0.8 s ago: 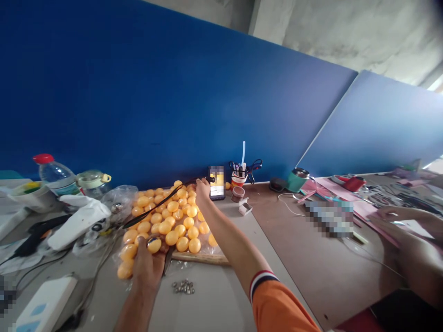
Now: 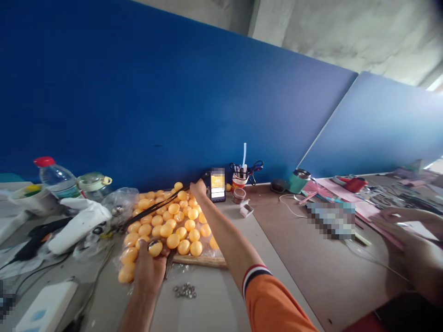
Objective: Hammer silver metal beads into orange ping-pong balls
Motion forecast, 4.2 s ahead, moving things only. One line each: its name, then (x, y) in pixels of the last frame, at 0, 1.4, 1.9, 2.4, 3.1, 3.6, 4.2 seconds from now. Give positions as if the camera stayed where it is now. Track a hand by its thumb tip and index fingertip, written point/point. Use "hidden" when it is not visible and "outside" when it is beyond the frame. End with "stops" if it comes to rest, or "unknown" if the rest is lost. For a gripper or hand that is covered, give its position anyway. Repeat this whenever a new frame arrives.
right hand: (192, 184)/(194, 179) (178, 275)/(169, 269) (189, 237)/(182, 229) (177, 271)/(164, 267) (182, 256)/(173, 255) (182, 257)/(175, 254) (182, 281)/(177, 287)

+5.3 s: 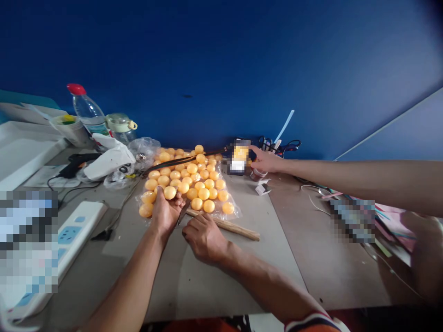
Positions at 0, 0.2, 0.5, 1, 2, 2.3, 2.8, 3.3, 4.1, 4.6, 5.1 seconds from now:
orange ping-pong ball: (170, 193) (169, 193) (169, 193) (170, 193) (169, 193) (170, 193) (170, 193) (174, 192) (178, 194) (178, 192) (183, 191)
left hand: (160, 185)/(174, 190) (160, 185)/(175, 189) (159, 185)/(174, 190) (161, 186)/(173, 190) (162, 186)/(174, 189) (161, 185)/(174, 189) (161, 185)/(173, 191) (170, 185)/(175, 184) (176, 188)/(178, 184) (174, 186)/(179, 182) (181, 189)/(181, 182)
right hand: (185, 234)/(186, 237) (186, 234)/(186, 237) (186, 235)/(186, 237) (185, 236)/(186, 237) (185, 236)/(187, 237) (186, 236)/(189, 239) (200, 223)/(194, 225) (191, 199)/(193, 203) (192, 202)/(193, 200) stops

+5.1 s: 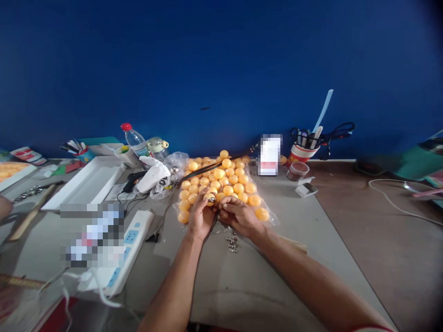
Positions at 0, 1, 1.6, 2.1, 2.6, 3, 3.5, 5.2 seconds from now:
left hand: (209, 197)/(209, 189) (213, 198)/(214, 189) (217, 199)/(216, 192) stops

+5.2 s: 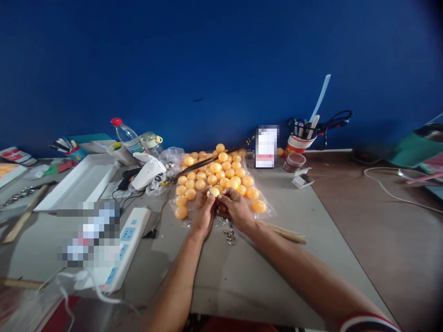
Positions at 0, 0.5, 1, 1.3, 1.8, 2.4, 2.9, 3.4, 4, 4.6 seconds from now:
wooden-handled hammer: (277, 231) (277, 231) (277, 231) (277, 231) (277, 231) (277, 231) (249, 233) (236, 227) (240, 232) (241, 221)
orange ping-pong ball: (214, 193) (214, 192) (213, 193) (207, 192) (205, 193) stops
left hand: (214, 195)/(211, 188) (212, 192)/(212, 188) (210, 192)/(210, 186) (205, 191)/(205, 180) (207, 191)/(207, 186) (208, 191)/(205, 192) (193, 187)/(204, 191) (196, 187)/(203, 189) (194, 185)/(203, 188) (193, 185)/(202, 188)
right hand: (216, 195)/(223, 197) (221, 193)/(223, 197) (218, 197)/(221, 194) (219, 199)/(221, 195) (215, 204)/(216, 197) (236, 213)/(232, 216) (241, 218)/(238, 217) (241, 211)/(245, 217) (240, 233)/(231, 218) (240, 215)/(233, 204)

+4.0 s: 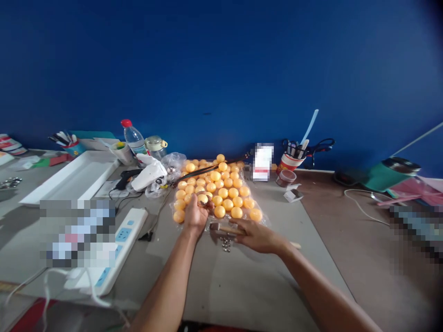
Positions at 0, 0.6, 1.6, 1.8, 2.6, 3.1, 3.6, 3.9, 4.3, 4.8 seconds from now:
wooden-handled hammer: (242, 234) (243, 225) (234, 216) (234, 215) (233, 218) (233, 219) (234, 219) (236, 217) (251, 228) (249, 231)
left hand: (196, 190)/(204, 194) (195, 190)/(203, 194) (199, 192)/(206, 196) (200, 192)/(207, 195) (204, 196)/(206, 193) (203, 193)/(204, 198) (202, 192)/(205, 198) (200, 191)/(205, 198) (196, 190)/(205, 200) (206, 194)/(206, 195)
right hand: (236, 240)/(228, 225) (236, 223)/(230, 212) (231, 216)/(235, 224) (232, 215)/(230, 218) (233, 217)/(227, 208) (232, 219)/(225, 211) (231, 220)/(224, 211) (234, 216)/(228, 210) (242, 202)/(238, 205) (235, 212)/(230, 212)

